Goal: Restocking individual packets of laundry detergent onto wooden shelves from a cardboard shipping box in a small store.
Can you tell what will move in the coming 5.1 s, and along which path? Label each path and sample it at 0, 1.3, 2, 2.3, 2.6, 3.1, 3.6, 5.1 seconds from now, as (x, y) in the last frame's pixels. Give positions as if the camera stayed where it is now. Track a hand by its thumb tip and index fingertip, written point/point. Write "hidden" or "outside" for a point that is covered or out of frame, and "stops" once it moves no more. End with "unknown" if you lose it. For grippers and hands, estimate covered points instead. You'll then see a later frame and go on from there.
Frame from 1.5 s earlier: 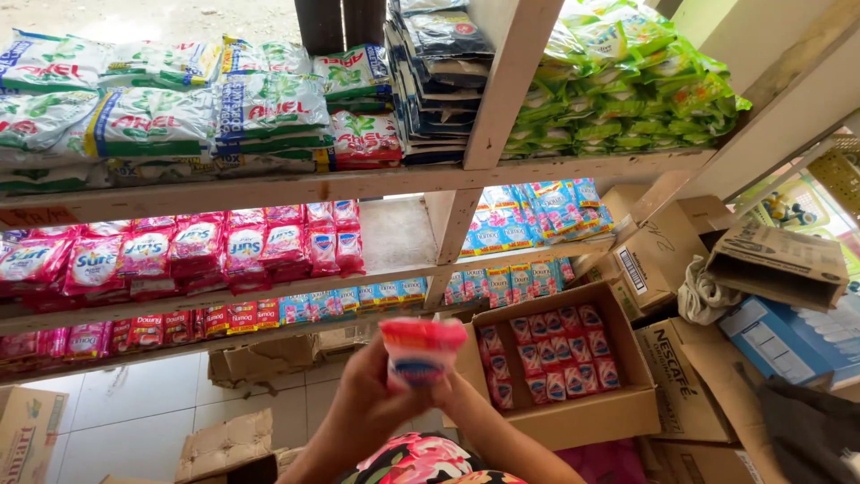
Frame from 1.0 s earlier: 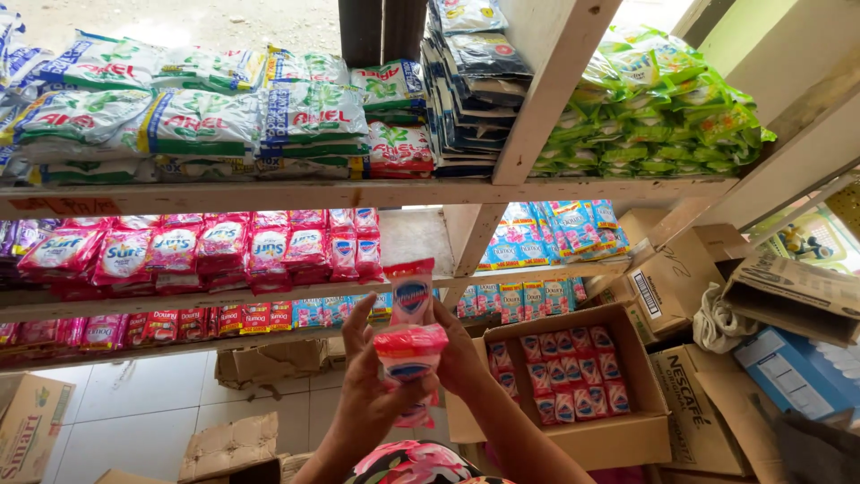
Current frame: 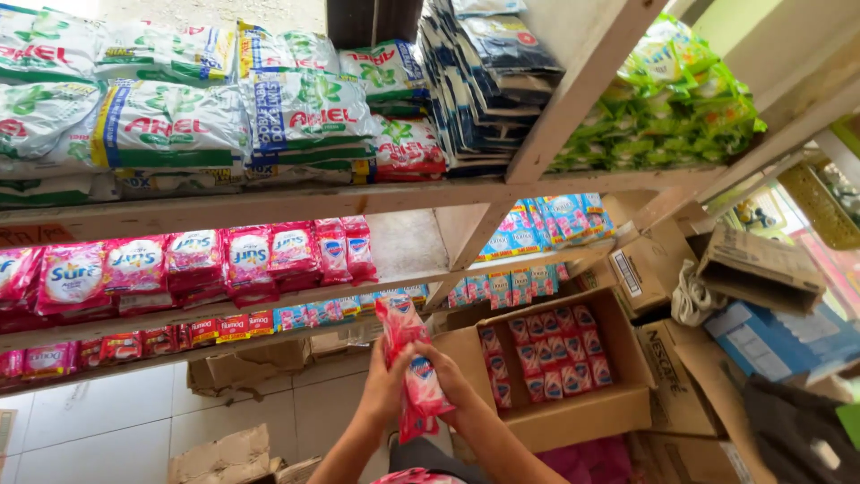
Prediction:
pink Safeguard soap packet strip: (413, 366) (388, 270) (390, 260) stops
pink Safeguard soap packet strip: (496, 366) (496, 366) (496, 366) (496, 366) (496, 366) (496, 366) (509, 383) (484, 398)
left hand: (406, 347)/(382, 333) (393, 302)/(384, 278) (395, 388)/(392, 382) (418, 467)/(416, 458) (456, 449)/(452, 434) (508, 423)/(499, 414) (480, 447)/(469, 442) (459, 375)/(470, 395)
right hand: (417, 343)/(401, 349) (390, 268)/(394, 261) (387, 360)/(395, 350) (410, 450)/(411, 468) (452, 435)/(445, 446) (500, 408)/(501, 410) (496, 426)/(496, 422) (519, 411)/(513, 405)

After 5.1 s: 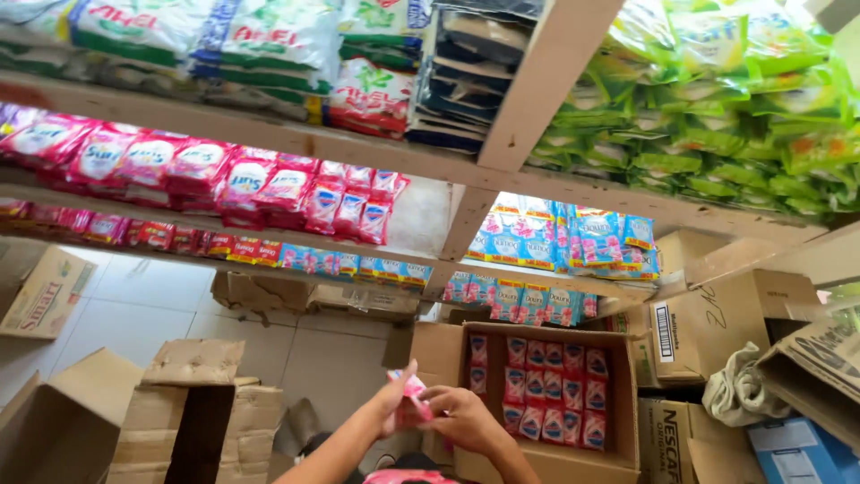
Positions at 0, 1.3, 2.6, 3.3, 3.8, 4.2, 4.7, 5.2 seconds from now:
pink Safeguard soap packet strip: (410, 397) (350, 241) (364, 200) stops
pink Safeguard soap packet strip: (477, 366) (477, 366) (477, 366) (477, 366) (496, 375) (490, 372) (484, 376) (428, 327)
left hand: (413, 364)/(420, 388) (359, 190)/(358, 187) (385, 276)/(396, 252) (433, 401)/(434, 389) (375, 453)/(374, 441) (384, 440)/(382, 430) (444, 397)/(456, 360) (432, 358)/(435, 347)
right hand: (433, 425)/(431, 417) (344, 258)/(346, 254) (388, 282)/(387, 285) (471, 409)/(469, 411) (476, 392)/(480, 393) (473, 401)/(484, 397) (489, 383)/(487, 380) (485, 341)/(478, 331)

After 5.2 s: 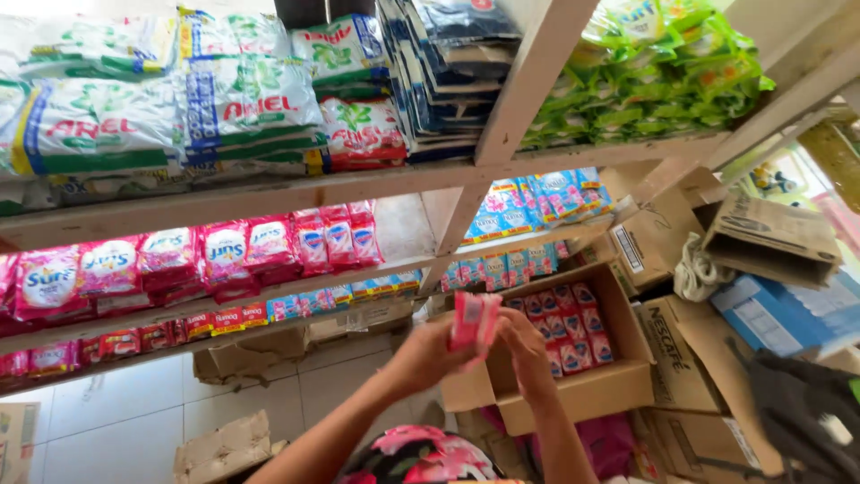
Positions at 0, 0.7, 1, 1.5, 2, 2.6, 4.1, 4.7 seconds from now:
pink Safeguard soap packet strip: (474, 327) (358, 328) (379, 370) (384, 356) (345, 385) (317, 339) (303, 244) (302, 248)
left hand: (478, 352)/(474, 342) (347, 283)/(358, 288) (381, 398)/(384, 344) (358, 384)/(370, 335) (334, 371)/(326, 325) (311, 311)/(326, 309) (325, 298)/(320, 277) (301, 206)/(288, 200)
right hand: (507, 321)/(494, 315) (396, 358)/(390, 355) (424, 313)/(413, 317) (421, 292)/(412, 279) (377, 348)/(364, 339) (340, 362)/(339, 352) (324, 326)/(334, 291) (315, 317)/(315, 278)

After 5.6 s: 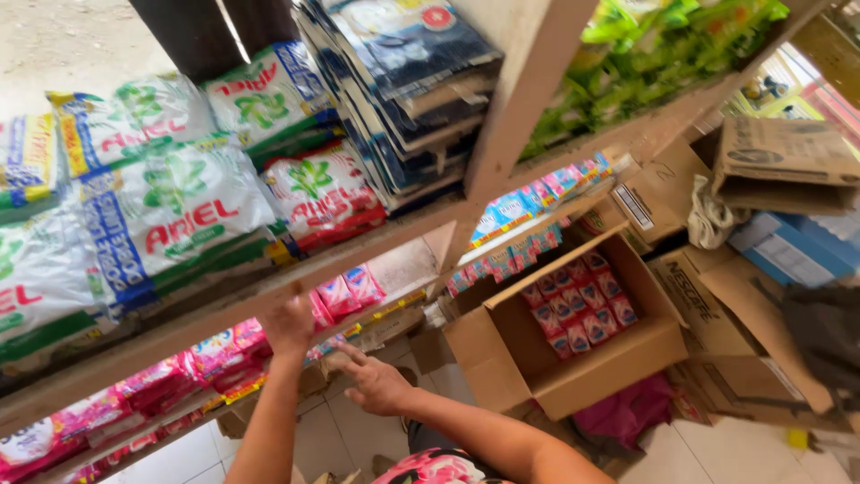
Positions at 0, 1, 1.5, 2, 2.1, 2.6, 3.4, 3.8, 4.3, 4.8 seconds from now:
pink Safeguard soap packet strip: (312, 309) (299, 285) stops
pink Safeguard soap packet strip: (547, 320) (547, 320) (559, 317) (557, 314) (562, 313) (635, 330) (560, 385) (490, 412) (472, 415) (486, 440)
left hand: (309, 287)/(290, 277) (451, 432)/(441, 433) unknown
right hand: (350, 397)/(331, 364) (536, 380)/(537, 379) (541, 335)/(557, 317) (548, 348)/(564, 328) (548, 346)/(562, 336) (619, 335)/(615, 317) (597, 342)/(580, 299) (505, 399)/(499, 352) (490, 390)/(491, 365) (484, 436)/(448, 404)

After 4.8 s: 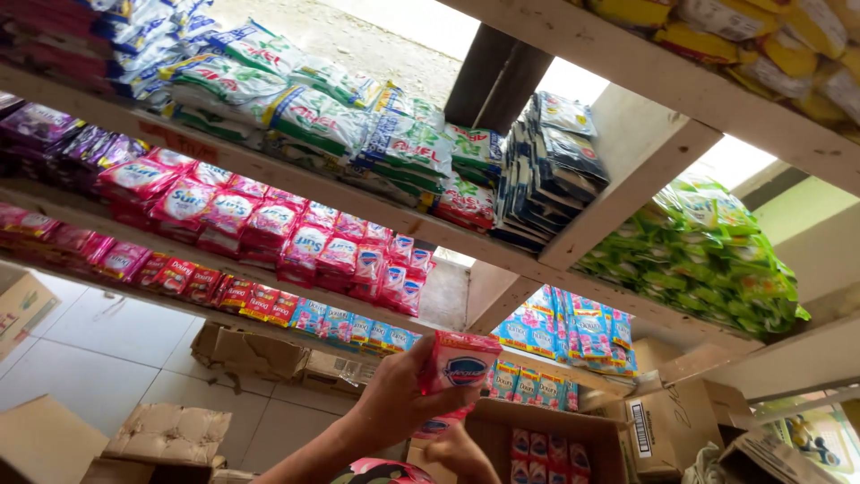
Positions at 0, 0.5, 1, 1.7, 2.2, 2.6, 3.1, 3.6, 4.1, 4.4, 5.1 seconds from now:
pink Safeguard soap packet strip: (453, 383) (396, 336) (406, 389) (444, 394) (395, 365) (377, 367) (354, 397) (376, 381) (424, 293) (420, 302) (418, 302)
left hand: (471, 390)/(456, 351) (419, 289)/(396, 251) (417, 342)/(413, 314) (454, 394)/(443, 348) (399, 318)/(389, 307) (381, 337)/(367, 320) (347, 354)/(356, 366) (379, 349)/(384, 352) (428, 295)/(417, 283) (419, 310)/(411, 297) (404, 318)/(403, 304)
right hand: (424, 450)/(414, 408) (393, 449)/(388, 430) (438, 471)/(429, 430) (467, 399)/(457, 359) (425, 398)/(401, 356) (390, 389)/(379, 373) (364, 403)/(354, 398) (387, 374)/(370, 377) (445, 279)/(429, 291) (432, 284)/(422, 289) (437, 283)/(420, 286)

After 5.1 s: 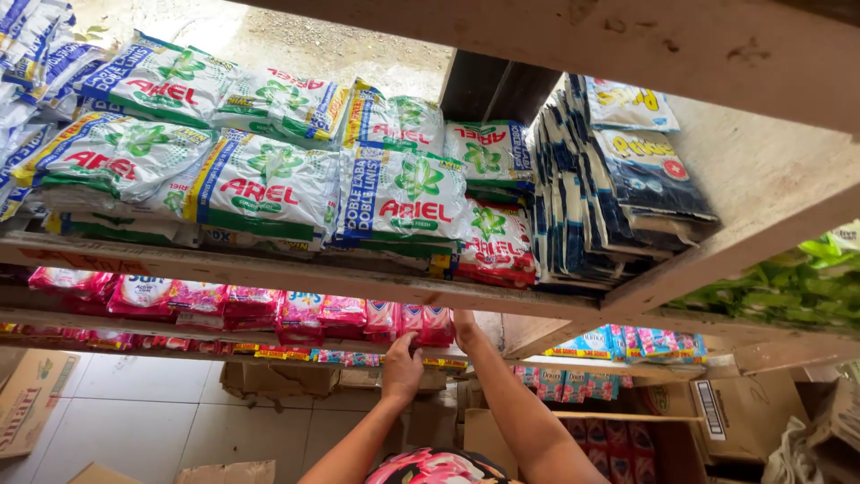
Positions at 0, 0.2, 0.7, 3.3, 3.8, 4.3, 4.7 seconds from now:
pink Safeguard soap packet strip: (583, 460) (583, 460) (583, 460) outside outside outside outside
left hand: (419, 349)/(416, 332) (418, 363)/(415, 349) (449, 428)/(438, 437) outside outside outside outside/(377, 470)
right hand: (449, 291)/(431, 297) (463, 304)/(457, 297) (464, 436)/(453, 432) outside outside/(593, 454) outside outside

